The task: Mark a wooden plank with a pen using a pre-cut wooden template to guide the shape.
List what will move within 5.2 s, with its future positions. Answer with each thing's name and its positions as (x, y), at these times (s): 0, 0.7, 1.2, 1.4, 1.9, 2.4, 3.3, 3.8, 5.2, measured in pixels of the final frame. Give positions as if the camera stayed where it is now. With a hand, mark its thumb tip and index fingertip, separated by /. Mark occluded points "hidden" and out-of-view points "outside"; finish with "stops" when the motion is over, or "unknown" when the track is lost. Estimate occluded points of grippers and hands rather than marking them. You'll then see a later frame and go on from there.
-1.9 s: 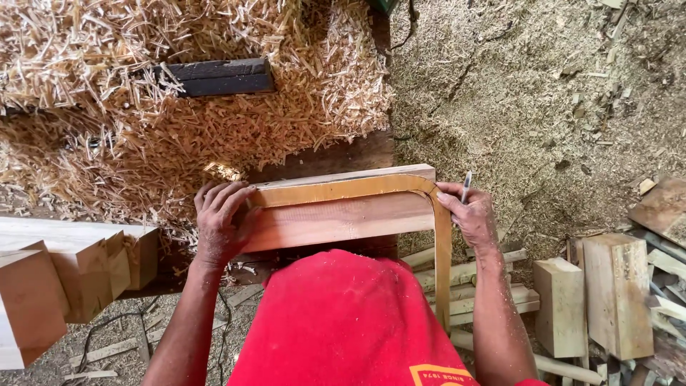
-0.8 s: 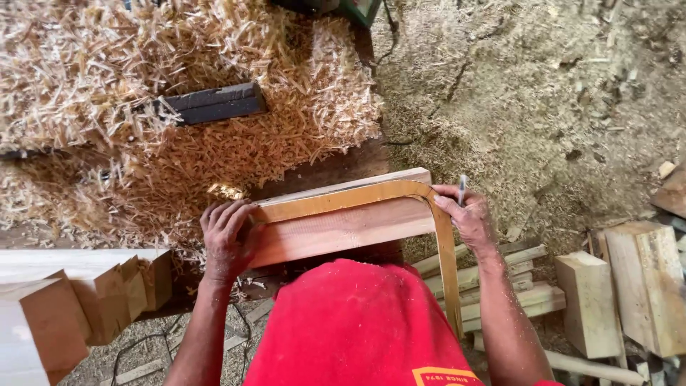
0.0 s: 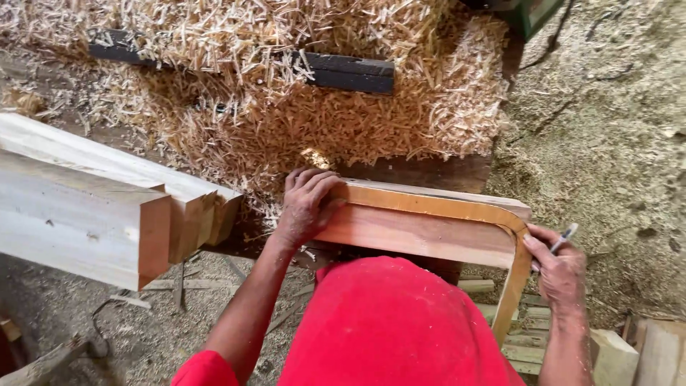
curved L-shaped wooden template: (466, 209) (461, 205) (466, 214) (469, 205) (458, 197) (456, 196) (454, 195) (453, 196) (444, 226)
white pen: (561, 240) (582, 226) (386, 214) (378, 205) (432, 208) (505, 246) (529, 265) (550, 209) (515, 268)
left hand: (341, 202)/(337, 180) (335, 180)/(338, 170) (356, 189)/(360, 177) (353, 185)/(369, 175) (330, 181)/(366, 178) (330, 181)/(363, 176) (338, 186)/(363, 176) (336, 186)/(361, 175) (341, 216)/(348, 199)
right hand: (530, 238)/(528, 227) (541, 228)/(543, 230) (361, 213)/(355, 201) (358, 209)/(353, 196) (416, 216)/(409, 201) (489, 232)/(487, 218) (525, 251)/(523, 242) (531, 195)/(518, 190) (500, 267)/(502, 254)

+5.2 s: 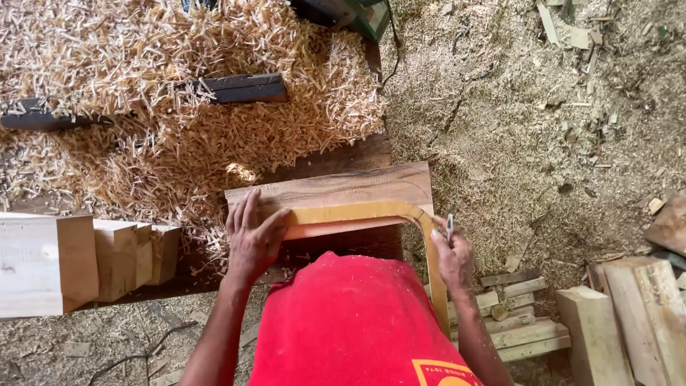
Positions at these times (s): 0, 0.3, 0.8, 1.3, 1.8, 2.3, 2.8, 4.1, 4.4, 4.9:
curved L-shaped wooden template: (377, 209) (379, 202) (384, 199) (388, 200) (383, 205) (386, 200) (383, 198) (383, 198) (372, 198) (371, 196)
white pen: (450, 227) (451, 221) (459, 213) (470, 215) (461, 222) (461, 218) (457, 208) (300, 225) (334, 222) (426, 216)
left hand: (286, 227)/(286, 209) (275, 222)/(261, 203) (276, 222)/(262, 207) (276, 226)/(262, 208) (275, 229)/(262, 214) (278, 225)/(268, 208) (275, 214)/(264, 205) (274, 212)/(263, 195) (273, 215)/(255, 198) (272, 217)/(255, 203)
right hand: (438, 230)/(437, 221) (441, 220)/(438, 216) (445, 215)/(444, 219) (452, 212)/(454, 213) (445, 217)/(446, 217) (446, 215)/(448, 216) (444, 210)/(446, 210) (287, 232)/(278, 223) (320, 230)/(314, 222) (412, 213)/(408, 204)

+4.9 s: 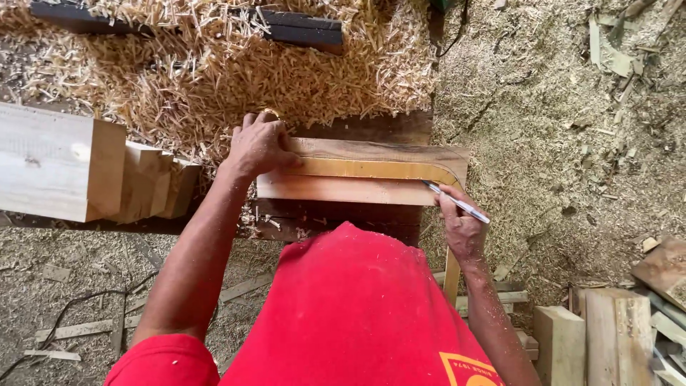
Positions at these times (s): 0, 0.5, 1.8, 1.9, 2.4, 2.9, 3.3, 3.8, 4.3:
white pen: (458, 203) (471, 211) (478, 215) (478, 215) (479, 215) (479, 216) (509, 221) (478, 196) (482, 197)
right hand: (445, 197)/(441, 187) (460, 203)/(458, 195) (465, 206)/(462, 197) (464, 206)/(462, 197) (465, 206)/(462, 199) (465, 207)/(464, 199) (489, 205)/(484, 201) (469, 198)/(468, 207) (463, 196)/(464, 205)

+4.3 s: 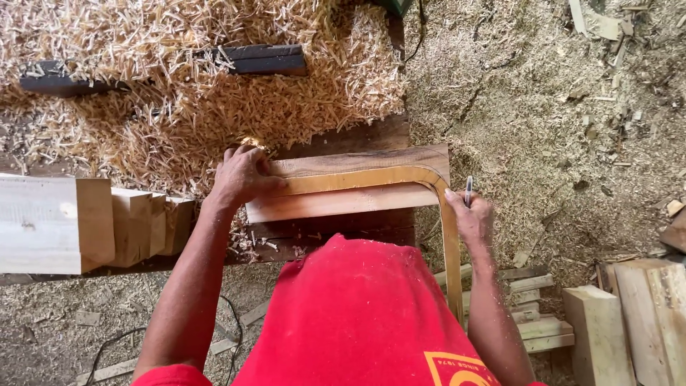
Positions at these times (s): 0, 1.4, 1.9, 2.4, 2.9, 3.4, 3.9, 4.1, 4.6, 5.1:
curved L-shaped wooden template: (388, 176) (386, 198) (386, 205) (386, 210) (385, 209) (391, 207) (388, 201) (388, 207) stops
white pen: (468, 191) (455, 216) (461, 217) (458, 225) (457, 225) (465, 221) (467, 214) (468, 222) (456, 221) (458, 221)
left hand: (283, 188)/(262, 174) (275, 214)/(264, 193) (273, 232)/(260, 213) (275, 231)/(265, 213) (274, 227)/(264, 209) (275, 227)/(264, 210) (276, 223)/(264, 206) (275, 228)/(264, 211) stops
right hand: (449, 193)/(453, 201) (444, 217)/(443, 215) (443, 217)/(445, 214) (443, 226)/(444, 224) (443, 226)/(443, 224) (445, 223)/(447, 219) (451, 217)/(454, 216) (446, 221)/(449, 220) (441, 224)/(442, 224) (442, 226)/(442, 225)

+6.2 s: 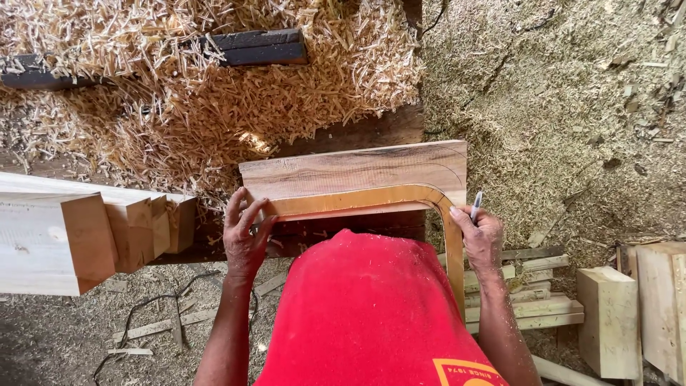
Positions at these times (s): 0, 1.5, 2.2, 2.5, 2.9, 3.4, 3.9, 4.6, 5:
curved L-shaped wooden template: (393, 194) (398, 195) (392, 191) (402, 180) (401, 183) (393, 184) (393, 186) outside (479, 62)
white pen: (476, 206) (482, 208) (499, 197) (346, 208) (305, 219) (412, 220) (529, 216) (654, 225) (594, 111)
left hand: (276, 217)/(265, 200) (276, 218)/(268, 201) (274, 211)/(270, 195) (272, 196)/(268, 182) (272, 197)/(269, 184) (271, 202)/(268, 190) (273, 204)/(269, 193) (231, 230)/(223, 223) (229, 228)/(224, 221)
right hand: (455, 211)/(454, 212) (461, 211)/(461, 209) (488, 190)/(475, 192) (336, 213)/(331, 205) (284, 226)/(274, 217) (391, 224)/(386, 214) (506, 218)/(496, 219) (678, 204)/(658, 210) (574, 110)/(555, 126)

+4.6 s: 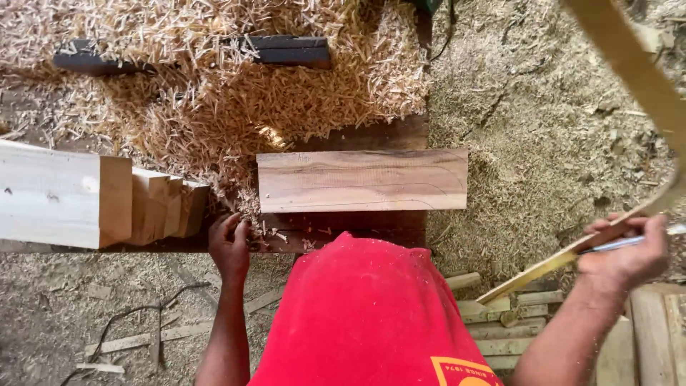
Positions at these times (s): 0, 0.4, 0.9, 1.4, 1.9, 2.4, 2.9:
curved L-shaped wooden template: (654, 96) (476, 82) (312, 56) (352, 55) (584, 133) (590, 109) (508, 105)
white pen: (632, 240) (570, 125) (374, 25) (425, 29) (620, 228) (645, 201) (593, 166)
pinkish wooden plank: (362, 181) (362, 181) (362, 181) (362, 181) (362, 181) (378, 202) (367, 218)
left hand: (241, 223)/(236, 216) (240, 222)/(236, 215) (239, 228)/(234, 222) (240, 225)/(237, 218) (247, 215)/(246, 207) (388, 204)/(391, 160) (384, 244)/(373, 180)
right hand: (652, 221)/(634, 226) (553, 124)/(538, 138) (374, 35)/(382, 51) (423, 47)/(424, 63) (595, 217)/(591, 219) (615, 197)/(604, 200) (577, 166)/(558, 174)

